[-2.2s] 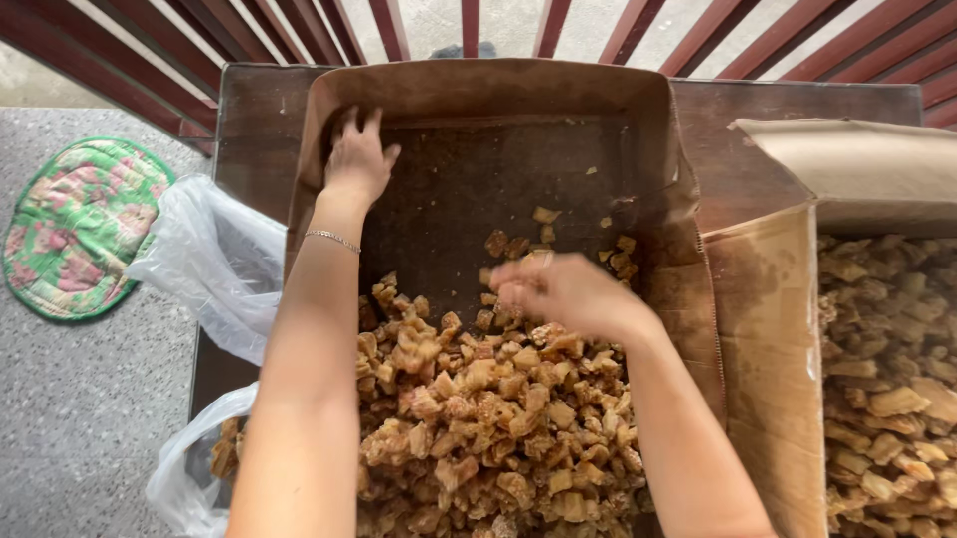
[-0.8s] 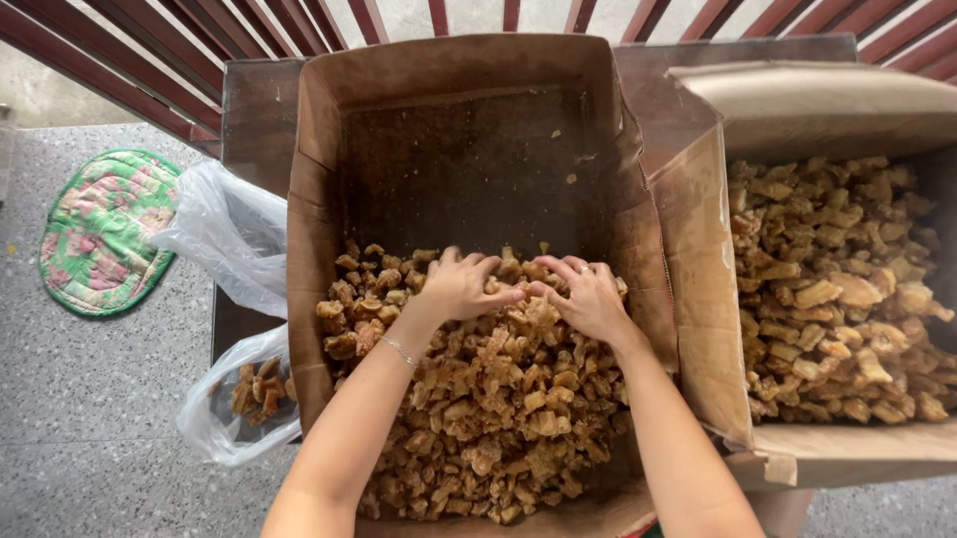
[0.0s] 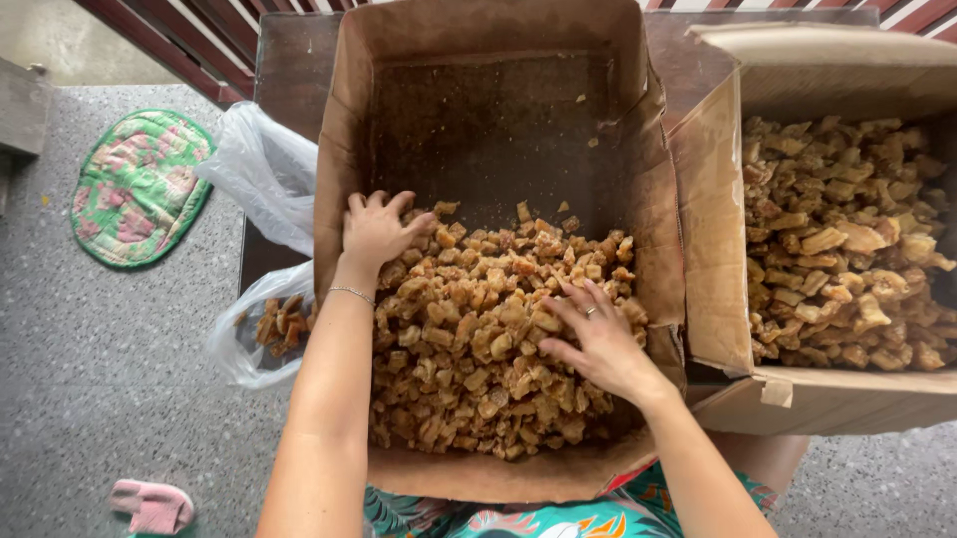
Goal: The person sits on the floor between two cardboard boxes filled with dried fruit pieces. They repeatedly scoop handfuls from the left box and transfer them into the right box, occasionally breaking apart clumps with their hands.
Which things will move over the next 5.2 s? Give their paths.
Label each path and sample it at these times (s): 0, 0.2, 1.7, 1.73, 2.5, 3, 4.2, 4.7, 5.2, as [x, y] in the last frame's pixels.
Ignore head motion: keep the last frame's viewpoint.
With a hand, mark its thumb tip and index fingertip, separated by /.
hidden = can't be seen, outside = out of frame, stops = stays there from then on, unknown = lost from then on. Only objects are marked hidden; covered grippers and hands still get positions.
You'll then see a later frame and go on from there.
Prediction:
pile of small dried fruit pieces: [496, 336] [496, 331] [493, 310] [493, 311] [502, 308] stops
handful of dried fruit pieces: hidden hidden [531, 327] [532, 328] [552, 350] [545, 359] [618, 366] [617, 365] [552, 354]
left hand: [427, 219]/[404, 197] [447, 257]/[415, 232] [508, 351]/[503, 318] [511, 349]/[505, 314] [518, 348]/[533, 332] [535, 346]/[550, 343] [539, 364]/[548, 348] [570, 434]/[567, 401] [525, 342]/[535, 330]
right hand: [541, 346]/[548, 297] [532, 346]/[548, 289] [542, 348]/[553, 327] [543, 348]/[549, 331] [578, 349]/[567, 356] [571, 355]/[563, 354] [641, 324]/[631, 343] [643, 327]/[626, 325] [568, 349]/[556, 322]

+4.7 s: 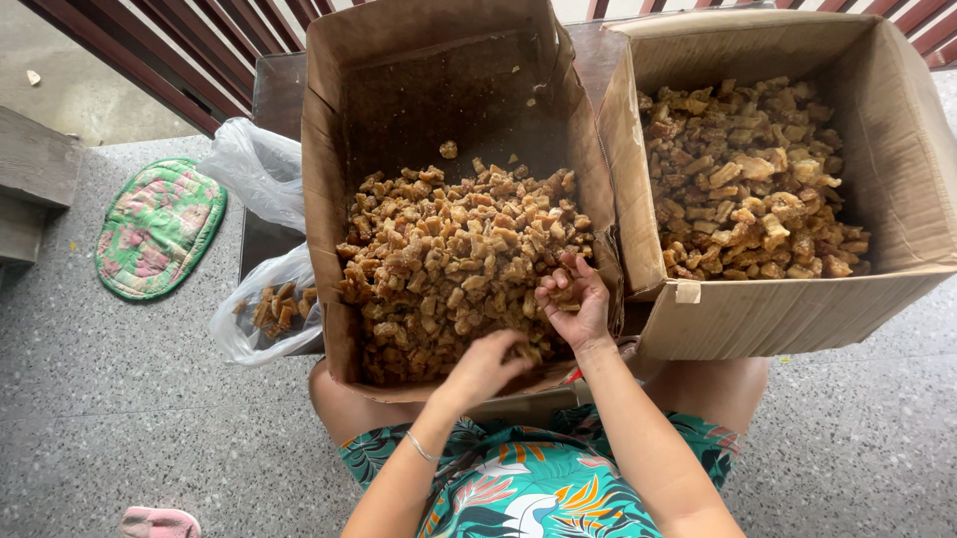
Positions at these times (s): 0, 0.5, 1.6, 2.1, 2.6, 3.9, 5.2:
handful of dried fruit pieces: [565, 296] [506, 290] [500, 282] [499, 285] [502, 276] [512, 280] [528, 302]
left hand: [530, 362]/[526, 335] [480, 277]/[490, 270] [485, 273]/[491, 261] [479, 276]/[494, 264] [497, 286]/[489, 256] [508, 289]/[492, 265] [513, 288]/[517, 276]
right hand: [583, 259]/[568, 260] [519, 283]/[509, 265] [497, 289]/[490, 273] [504, 289]/[494, 277] [521, 270]/[503, 267] [522, 280]/[516, 268] [528, 277]/[512, 279]

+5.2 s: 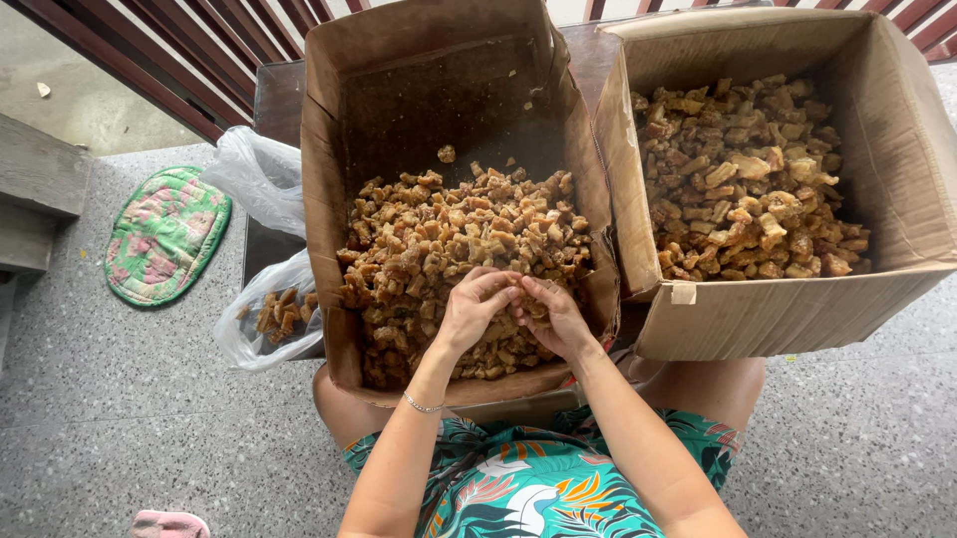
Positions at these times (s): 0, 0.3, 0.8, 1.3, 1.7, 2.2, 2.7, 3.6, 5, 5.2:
handful of dried fruit pieces: [528, 303] [535, 311] [543, 300] [547, 295] [525, 305] [527, 300] [524, 303] [534, 297] hidden hidden
left hand: [513, 289]/[517, 278] [520, 300]/[523, 284] [522, 304]/[530, 279] [461, 266]/[476, 248] [494, 284]/[491, 249] [505, 294]/[507, 275] [506, 297]/[510, 272] [460, 288]/[458, 285] [461, 286]/[463, 276] [476, 287]/[478, 279]
right hand: [528, 278]/[512, 280] [533, 284]/[526, 296] [552, 269]/[534, 263] [569, 265]/[551, 271] [533, 284]/[517, 284] [531, 277]/[516, 286] [522, 286]/[510, 281] [547, 273]/[523, 266] [508, 258]/[504, 237] [546, 262]/[529, 260]

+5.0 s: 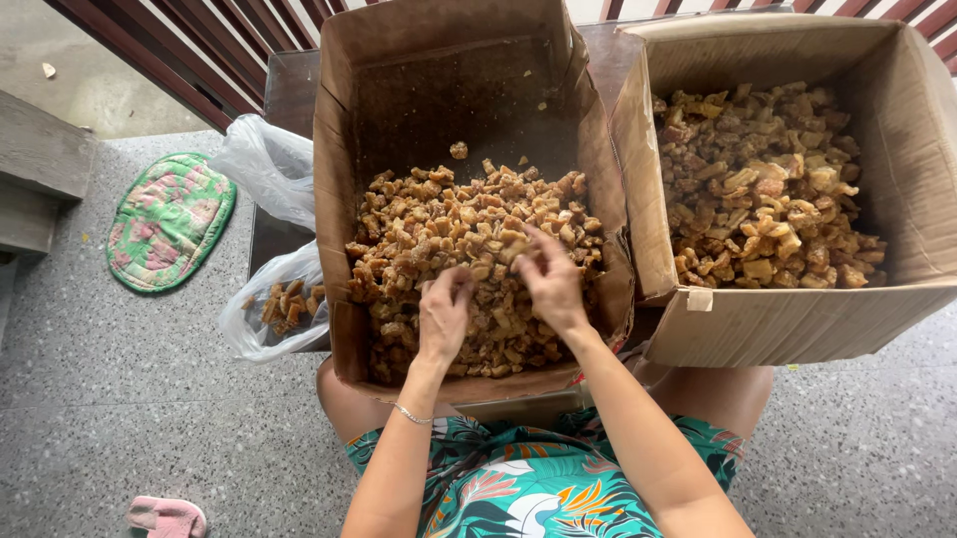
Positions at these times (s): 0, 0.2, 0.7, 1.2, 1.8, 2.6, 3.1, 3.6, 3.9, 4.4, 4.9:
handful of dried fruit pieces: hidden [543, 272] [556, 290] [558, 286] [544, 291] [546, 288] [559, 293] [528, 315] [542, 313] [553, 297] [549, 300]
left hand: [470, 284]/[471, 275] [485, 286]/[487, 278] [500, 275]/[515, 250] [484, 267]/[494, 251] [520, 278]/[525, 263] [515, 291]/[524, 275] [480, 312]/[465, 284] [510, 298]/[516, 291] [533, 312]/[532, 300] [479, 273]/[479, 244] [459, 265]/[474, 258]
right hand: [519, 258]/[515, 237] [557, 263]/[540, 261] [574, 266]/[542, 256] [579, 265]/[555, 265] [581, 259]/[544, 260] [573, 263]/[541, 258] [587, 259]/[558, 260] [532, 287]/[511, 284] [539, 281]/[527, 286] [579, 268]/[550, 263] [560, 275]/[540, 270]

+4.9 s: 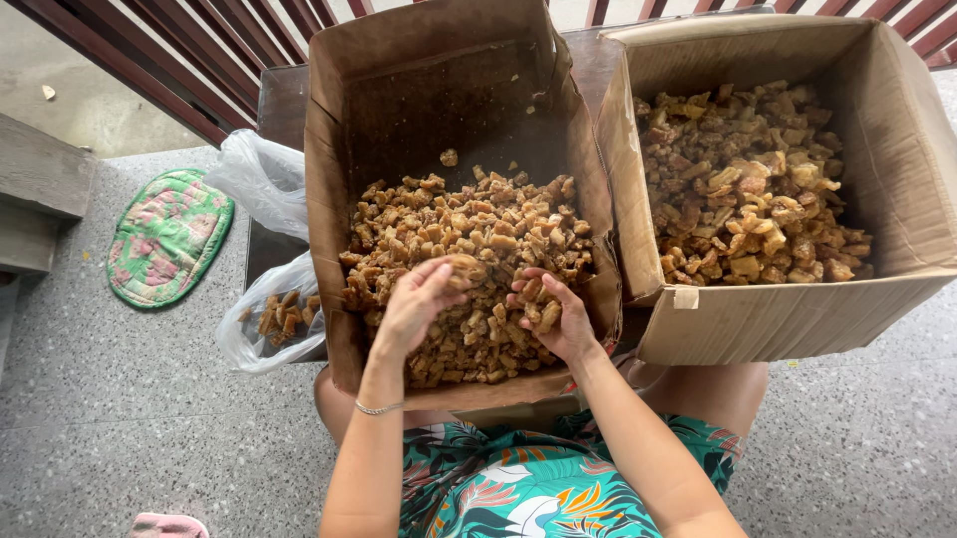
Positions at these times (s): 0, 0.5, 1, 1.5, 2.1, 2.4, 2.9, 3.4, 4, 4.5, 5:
handful of dried fruit pieces: [540, 302] [523, 310] [522, 314] [537, 303] [528, 306] [535, 298] [540, 298] [661, 230] hidden hidden hidden
handful of dried fruit pieces: hidden hidden hidden hidden hidden hidden hidden hidden hidden [567, 292] [526, 288]
left hand: [449, 271]/[463, 263] [500, 283]/[512, 292] [510, 290]/[505, 288] [493, 279]/[508, 277] [502, 301]/[507, 274] [515, 299]/[506, 291] [523, 314]/[518, 272] [472, 308]/[469, 291] [457, 294]/[458, 281] [555, 257]/[557, 211] [495, 287]/[485, 255]
right hand: [549, 277]/[529, 273] [526, 292]/[512, 287] [519, 298]/[507, 290] [546, 279]/[531, 263] [528, 292]/[513, 283] [527, 289]/[523, 274] [556, 274]/[530, 267] [680, 204]/[671, 203] [693, 173]/[681, 178] [575, 274]/[580, 293] [536, 273]/[524, 262]

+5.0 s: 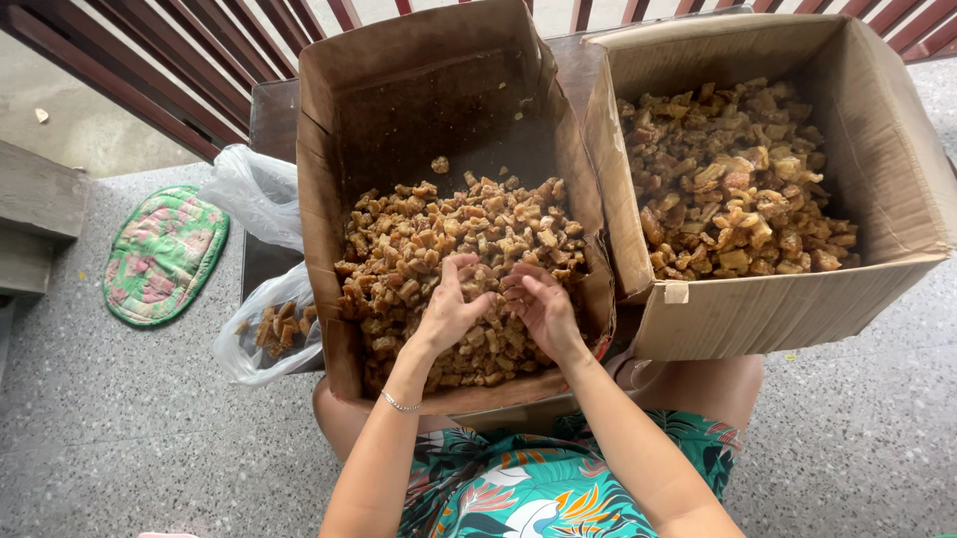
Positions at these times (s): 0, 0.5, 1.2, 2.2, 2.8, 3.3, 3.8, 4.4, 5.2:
handful of dried fruit pieces: [519, 293] [509, 297] [499, 295] [528, 289] [521, 296] [524, 303] [508, 294] [529, 294] [529, 300]
left hand: [489, 293]/[477, 262] [492, 282]/[496, 266] [472, 272]/[504, 295] [461, 277]/[469, 268] [490, 289]/[496, 262] [512, 299]/[512, 283] [496, 289]/[500, 270] [497, 287]/[492, 276] [503, 282]/[501, 263]
right hand: [529, 278]/[516, 267] [526, 281]/[515, 281] [514, 291]/[505, 287] [557, 264]/[521, 263] [541, 268]/[511, 266] [542, 270]/[507, 277] [520, 289]/[504, 277] [541, 276]/[532, 269] [552, 266]/[522, 273]

